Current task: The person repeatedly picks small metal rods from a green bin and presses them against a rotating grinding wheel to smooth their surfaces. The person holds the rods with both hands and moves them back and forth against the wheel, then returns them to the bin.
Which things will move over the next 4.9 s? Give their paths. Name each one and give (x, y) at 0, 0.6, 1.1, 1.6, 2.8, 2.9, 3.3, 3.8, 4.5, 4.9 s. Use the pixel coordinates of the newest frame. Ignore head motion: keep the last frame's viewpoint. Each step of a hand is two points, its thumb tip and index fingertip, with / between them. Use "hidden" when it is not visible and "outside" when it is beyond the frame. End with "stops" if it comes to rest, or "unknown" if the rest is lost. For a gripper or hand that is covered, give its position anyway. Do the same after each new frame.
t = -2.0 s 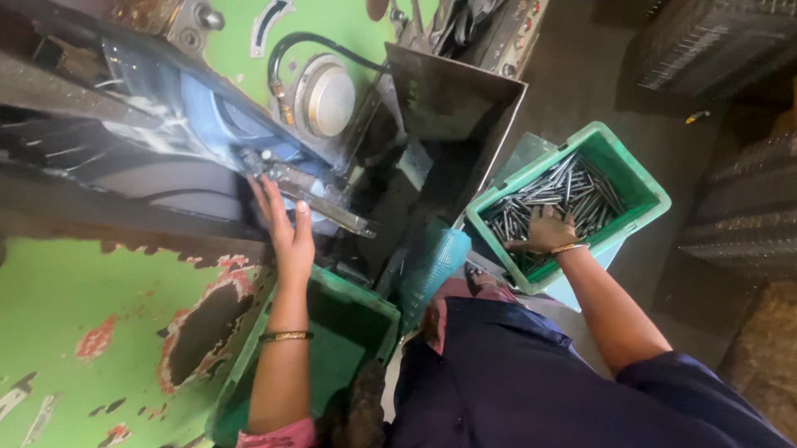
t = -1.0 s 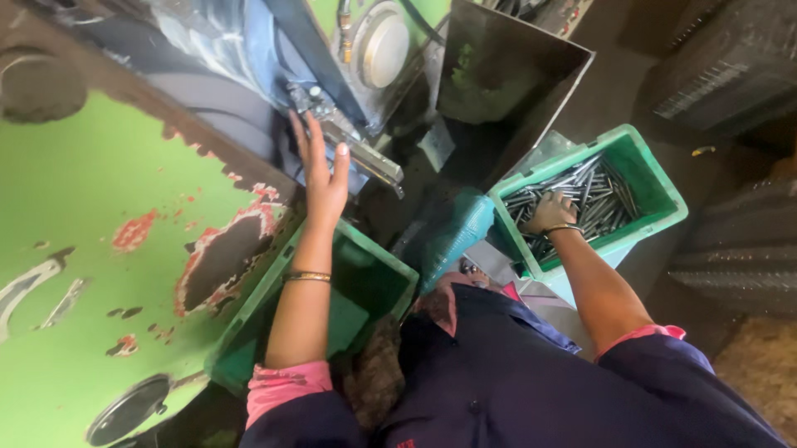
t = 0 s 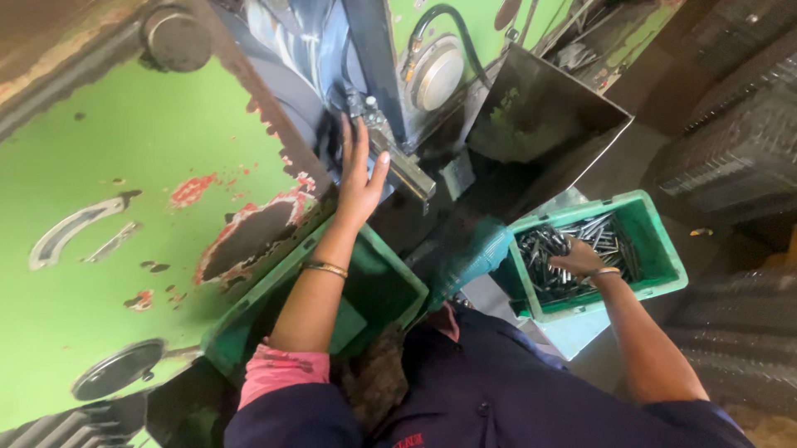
bunch of small metal rods: hidden hidden hidden (570, 260) (456, 212) (453, 212) (458, 215) (459, 213) (460, 211) (457, 217)
left hand: (386, 155)/(359, 117) (379, 157)/(355, 120) (376, 160)/(351, 119) (375, 158)/(347, 116) (409, 192)/(346, 128) (412, 202)/(342, 129) (414, 209)/(348, 130) (381, 170)/(353, 134) (381, 176)/(349, 134) (409, 202)/(347, 133)
right hand: (553, 262)/(557, 241) (555, 282)/(552, 278) (539, 242)/(545, 229) (562, 258)/(549, 252) (444, 211)/(440, 210) (442, 211)/(437, 207) (452, 210)/(445, 211) (449, 201)/(448, 204) (452, 205)/(440, 188) (448, 215)/(444, 219)

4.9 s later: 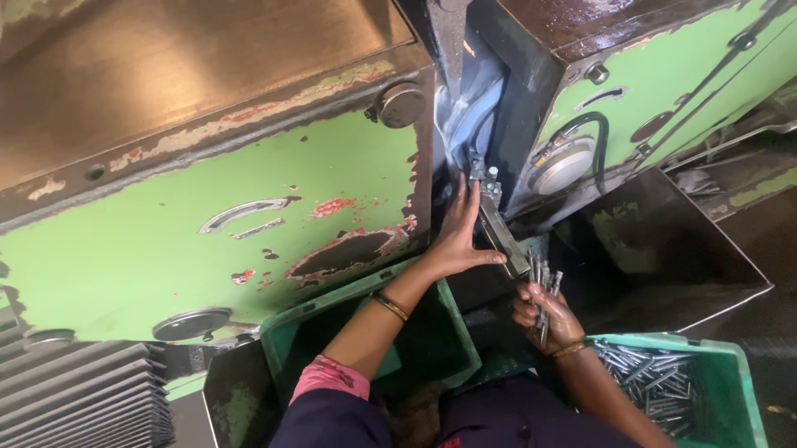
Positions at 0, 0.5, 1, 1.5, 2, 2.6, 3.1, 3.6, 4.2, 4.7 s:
left hand: (505, 263)/(472, 180) (503, 262)/(473, 182) (503, 266)/(470, 182) (492, 233)/(476, 183) (504, 266)/(470, 177) (489, 224)/(475, 182) (497, 238)/(475, 179) (501, 256)/(473, 179) (489, 226)/(477, 182) (502, 259)/(473, 182)
right hand: (535, 287)/(527, 289) (532, 277)/(523, 279) (540, 276)/(533, 255) (547, 271)/(535, 261) (532, 281)/(522, 271) (544, 270)/(533, 259) (546, 268)/(533, 255) (533, 282)/(522, 271) (543, 271)/(532, 265) (543, 273)/(532, 259)

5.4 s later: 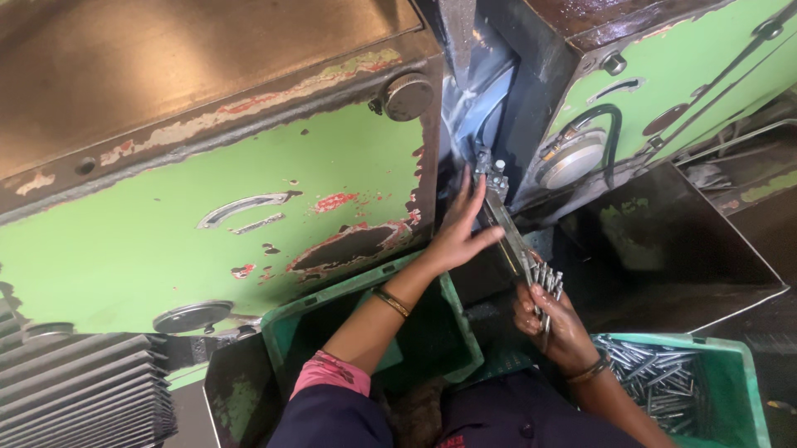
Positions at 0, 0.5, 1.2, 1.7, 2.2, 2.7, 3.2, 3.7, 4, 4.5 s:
left hand: (503, 234)/(481, 172) (505, 247)/(480, 177) (507, 252)/(479, 176) (498, 229)/(483, 177) (509, 269)/(476, 176) (497, 221)/(484, 177) (505, 241)/(483, 174) (499, 225)/(482, 173) (511, 266)/(477, 175) (501, 225)/(484, 175)
right hand: (536, 284)/(524, 268) (539, 277)/(530, 279) (551, 269)/(538, 260) (554, 268)/(538, 257) (535, 277)/(523, 277) (548, 270)/(541, 258) (554, 268)/(544, 253) (542, 286)/(532, 262) (537, 275)/(525, 269) (545, 273)/(537, 265)

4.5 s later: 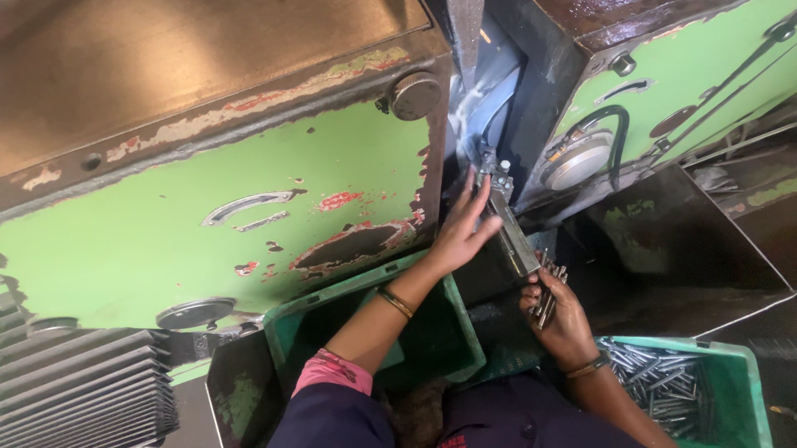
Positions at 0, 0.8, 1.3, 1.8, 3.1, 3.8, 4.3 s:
left hand: (502, 225)/(485, 175) (501, 231)/(483, 176) (510, 265)/(479, 172) (509, 255)/(481, 177) (497, 222)/(485, 174) (504, 232)/(482, 173) (504, 239)/(483, 174)
right hand: (545, 274)/(537, 266) (553, 270)/(537, 252) (539, 278)/(525, 258) (542, 274)/(523, 260) (538, 271)/(530, 282) (543, 269)/(535, 271) (553, 267)/(538, 258)

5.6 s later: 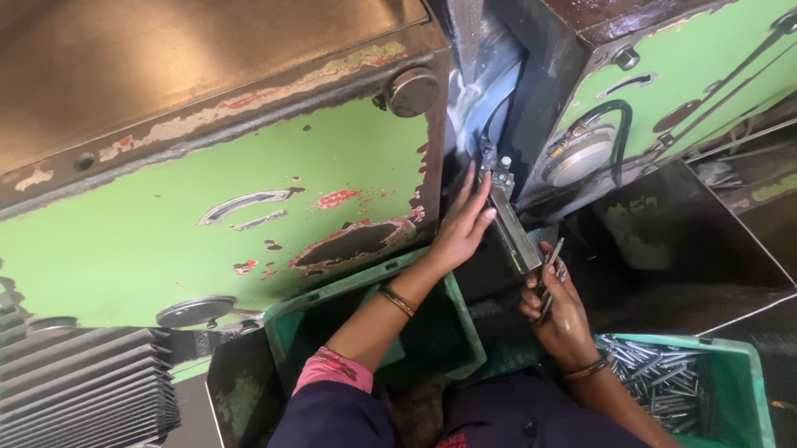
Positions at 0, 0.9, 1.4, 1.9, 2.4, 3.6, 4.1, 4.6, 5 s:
left hand: (494, 214)/(486, 173) (501, 226)/(484, 171) (512, 260)/(481, 170) (509, 235)/(484, 170) (506, 237)/(485, 170) (495, 216)/(485, 172) (509, 244)/(484, 168) (503, 227)/(484, 170) (512, 257)/(482, 170)
right hand: (548, 266)/(542, 246) (553, 266)/(539, 245) (536, 276)/(527, 247) (547, 269)/(545, 249) (566, 259)/(548, 250) (548, 267)/(539, 252) (564, 262)/(552, 257) (558, 264)/(542, 248) (545, 276)/(536, 244)

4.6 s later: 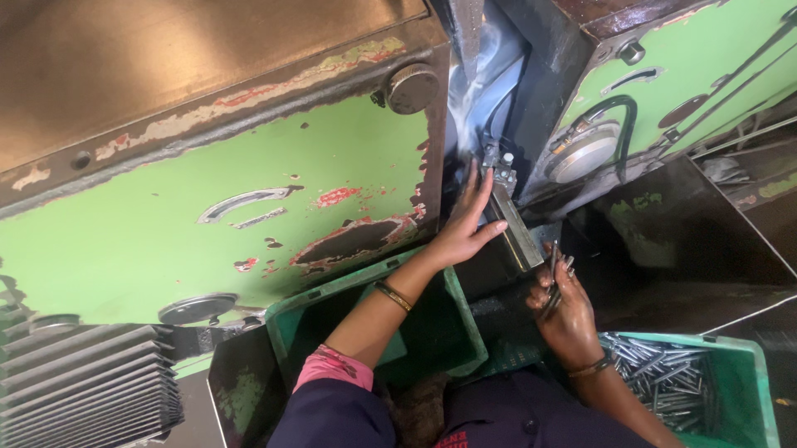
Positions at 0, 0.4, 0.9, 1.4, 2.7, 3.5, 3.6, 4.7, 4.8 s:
left hand: (506, 225)/(488, 168) (515, 256)/(486, 168) (514, 250)/(488, 170) (515, 262)/(486, 168) (512, 241)/(485, 167) (512, 237)/(489, 168) (507, 230)/(488, 170) (499, 213)/(488, 169) (505, 217)/(488, 168)
right hand: (562, 263)/(546, 248) (549, 276)/(540, 243) (549, 270)/(532, 249) (558, 270)/(555, 255) (555, 267)/(533, 246) (554, 267)/(547, 241) (559, 265)/(548, 245) (554, 263)/(547, 262) (552, 271)/(546, 254)

